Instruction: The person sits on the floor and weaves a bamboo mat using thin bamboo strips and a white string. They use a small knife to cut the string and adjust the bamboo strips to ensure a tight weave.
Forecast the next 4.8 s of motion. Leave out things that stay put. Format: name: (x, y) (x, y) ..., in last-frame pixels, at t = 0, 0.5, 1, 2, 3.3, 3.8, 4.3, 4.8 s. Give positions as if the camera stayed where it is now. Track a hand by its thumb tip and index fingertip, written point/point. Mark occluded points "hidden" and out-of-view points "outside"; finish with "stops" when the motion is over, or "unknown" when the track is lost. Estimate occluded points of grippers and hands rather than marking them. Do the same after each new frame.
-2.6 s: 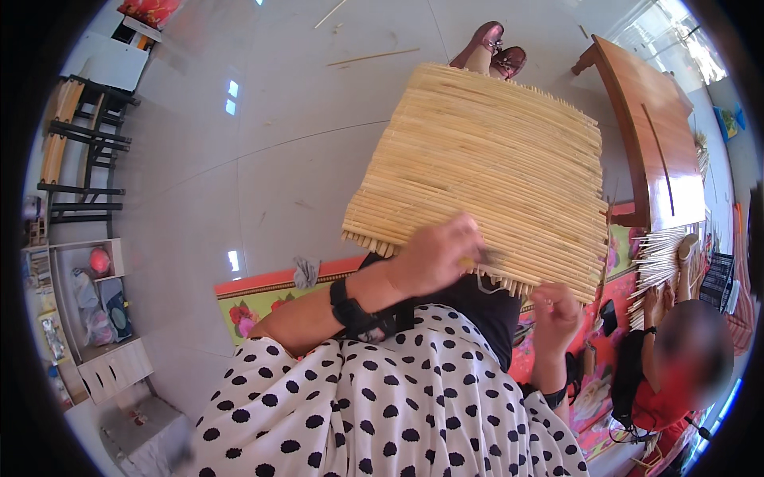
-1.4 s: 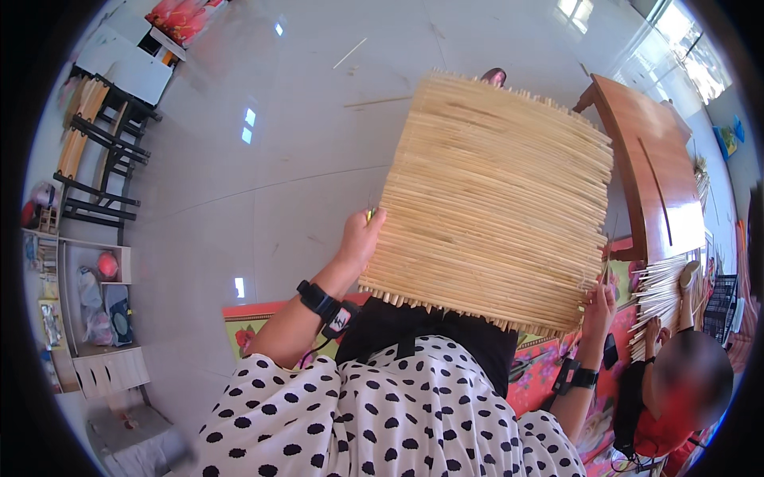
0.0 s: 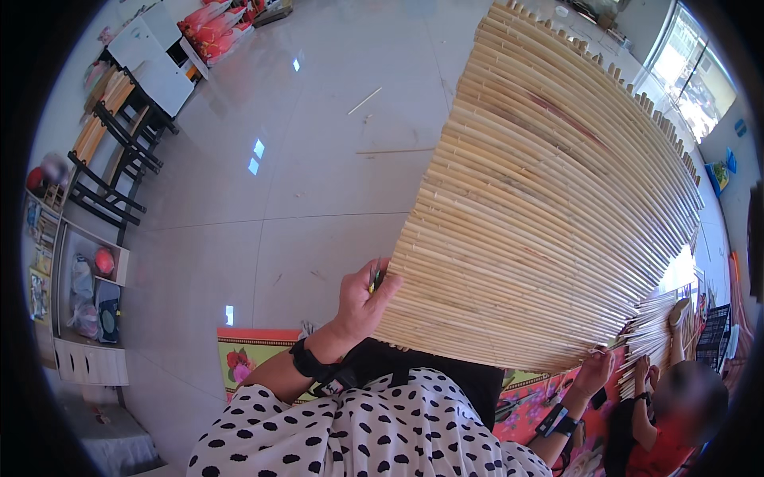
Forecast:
bamboo stick mat: (543, 209) (545, 207) (533, 220) (494, 281) (498, 289) (500, 292) (491, 292) (488, 291)
yellow-green thread snips: (376, 277) (372, 282) (363, 281) (349, 266) (364, 272) (369, 279) (362, 294) (354, 321)
short white string offcut: hidden hidden hidden (553, 333) (578, 321) (580, 322) (582, 322) (584, 329)
left hand: (397, 276)/(399, 264) (392, 277)/(395, 266) (383, 279)/(381, 269) (359, 266)/(356, 275) (374, 278)/(376, 279) (379, 284)/(375, 272) (374, 295)/(382, 302) (372, 329)/(374, 332)
right hand: (609, 355)/(607, 353) (602, 356)/(598, 355) (599, 354)/(596, 353) (578, 340)/(573, 340) (608, 323)/(604, 322) (607, 321)/(604, 321) (614, 327)/(613, 323) (611, 327)/(610, 325)

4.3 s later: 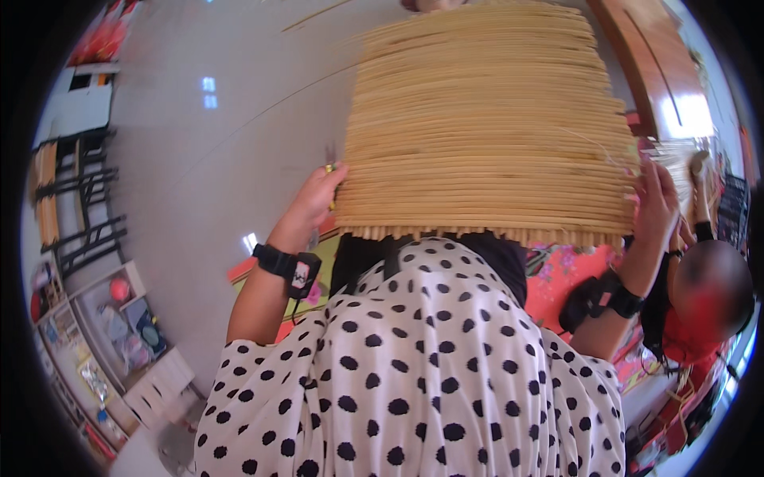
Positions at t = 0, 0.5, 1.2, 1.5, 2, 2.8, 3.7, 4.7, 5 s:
bamboo stick mat: (480, 122) (479, 122) (481, 121) (484, 123) (483, 114) (478, 120) (467, 108) (490, 128) (496, 124)
yellow-green thread snips: (331, 171) (329, 205) (324, 207) (318, 207) (322, 190) (324, 191) (326, 209) (299, 189) (309, 175)
long metal needle: (637, 149) (642, 155) (635, 161) (632, 163) (633, 155) (624, 148) hidden (626, 135) (635, 144)
short white string offcut: (606, 155) (610, 164) (604, 163) (601, 163) (596, 163) (590, 166) (606, 146) (589, 146) (590, 144)
left hand: (344, 167)/(358, 171) (352, 207)/(357, 209) (351, 208)/(350, 199) (340, 204)/(348, 204) (332, 182)/(349, 185) (346, 194)/(356, 188) (343, 205)/(357, 199) (312, 184)/(322, 187) (315, 152)/(322, 148)
right hand: (647, 165)/(645, 161) (643, 164)/(640, 162) (645, 169)/(640, 162) (648, 169)/(643, 164) (635, 176)/(629, 177) (627, 175)/(622, 175) (653, 159)/(650, 158) (624, 148)/(622, 147) (626, 147)/(622, 145)

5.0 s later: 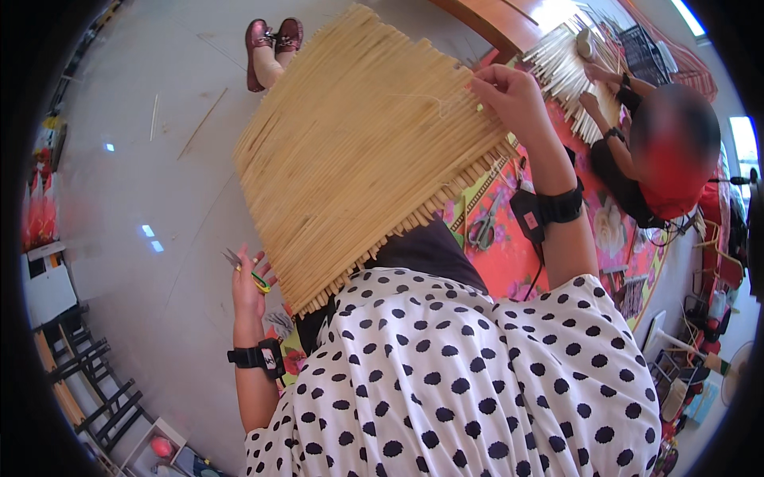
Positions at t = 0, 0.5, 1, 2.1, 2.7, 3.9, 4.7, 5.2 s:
bamboo stick mat: (358, 145) (357, 138) (357, 138) (357, 138) (357, 138) (357, 138) (365, 138) (364, 130)
yellow-green thread snips: (248, 272) (223, 235) (310, 200) (309, 204) (200, 218) (267, 234) (499, 224) hidden
short white string offcut: (442, 105) (454, 96) hidden (375, 181) (253, 191) hidden hidden hidden
left hand: (241, 251)/(248, 245) (236, 225)/(240, 216) (347, 204)/(343, 193) (340, 210)/(336, 198) (224, 206)/(226, 210) (255, 227)/(296, 163) (381, 226)/(370, 174) (386, 236)/(397, 178)
right hand: (473, 83)/(472, 84) (504, 74)/(497, 77) (379, 165)/(380, 164) (414, 180)/(421, 174) (436, 154)/(437, 150) (362, 272)/(357, 266) (498, 213)/(497, 213) (499, 226)/(501, 228)

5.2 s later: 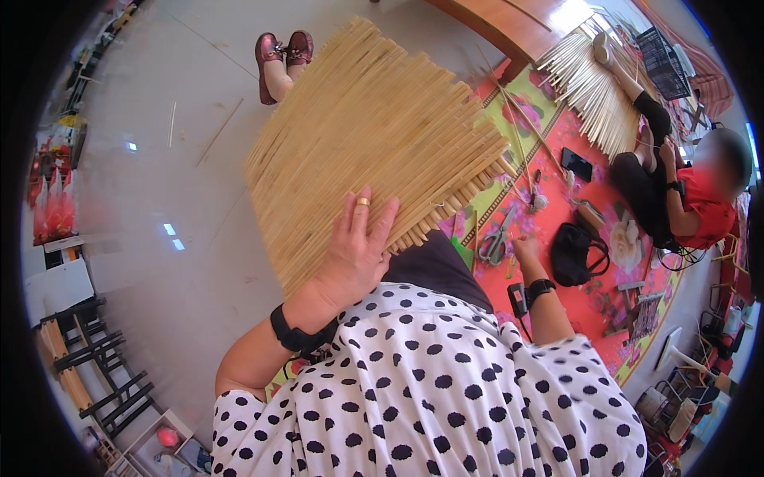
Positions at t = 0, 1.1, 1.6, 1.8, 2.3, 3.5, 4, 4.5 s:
bamboo stick mat: (364, 149) (134, 144) (202, 238) (234, 206) (328, 181) (349, 158) (348, 160) (353, 157)
white binding string: hidden (98, 120) (225, 185) (300, 219) (357, 135) (435, 142) (437, 146) (443, 152)
left hand: (385, 255)/(394, 199) (58, 179)/(64, 136) (165, 211)/(196, 187) (211, 171)/(226, 155) (367, 82)/(361, 84) (371, 202)/(354, 157) (401, 197)/(380, 142) (394, 195)/(379, 147)
right hand: (512, 240)/(514, 241) (466, 149)/(467, 150) (361, 257)/(354, 249) (375, 255)/(369, 250) (390, 229)/(387, 224) (461, 194)/(461, 201) (495, 162)/(492, 166) (457, 139)/(431, 135)

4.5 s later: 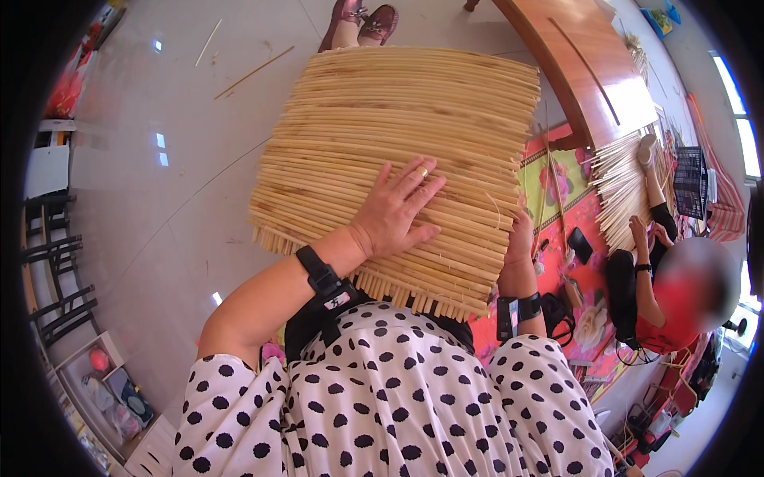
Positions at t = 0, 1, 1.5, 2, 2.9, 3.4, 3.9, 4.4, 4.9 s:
bamboo stick mat: (400, 165) (407, 163) (410, 167) (413, 167) (408, 173) (407, 171) (408, 174) stops
white binding string: (495, 209) (488, 223) (487, 231) (491, 225) (474, 233) (474, 223) (474, 228) (473, 234) (486, 236)
left hand: (435, 229)/(442, 178) (461, 247)/(472, 181) (464, 265)/(480, 201) (466, 274)/(479, 211) (428, 301)/(458, 250) (463, 263)/(475, 218) (474, 228)/(476, 221) (462, 230)/(465, 222) (479, 232)/(476, 229)
right hand: (509, 198)/(488, 184) (497, 219)/(476, 202) (501, 224)/(479, 207) (511, 231)/(504, 229) (474, 242)/(456, 230) (484, 246)/(469, 238) (511, 264)/(508, 263) (488, 263)/(490, 262) (487, 268)/(489, 267)

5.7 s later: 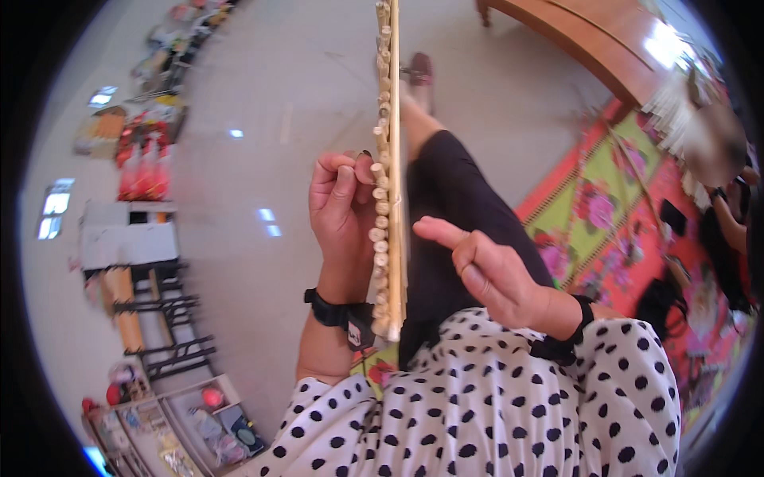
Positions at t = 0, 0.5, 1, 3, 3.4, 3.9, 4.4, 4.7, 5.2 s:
bamboo stick mat: (390, 173) (318, 220) (351, 216) (359, 219) (356, 218) (360, 213) (382, 214) (389, 218) (391, 220)
white binding string: (398, 203) (287, 276) (345, 263) (355, 268) (355, 265) (356, 267) (406, 269) (408, 263) (412, 252)
left hand: (343, 166)/(348, 168) (259, 249)/(274, 246) (302, 239)/(312, 244) (318, 300)/(299, 260) (339, 314)/(312, 259) (347, 319)/(321, 263) (393, 326)/(361, 252) (384, 280)/(382, 236) (388, 261)/(384, 256)
right hand: (463, 267)/(464, 271) (356, 354)/(339, 333) (364, 263)/(370, 260) (367, 268)/(365, 263) (371, 266)/(369, 263) (367, 269)/(366, 264) (409, 269)/(410, 264) (430, 269)/(432, 264) (436, 270)/(434, 264)

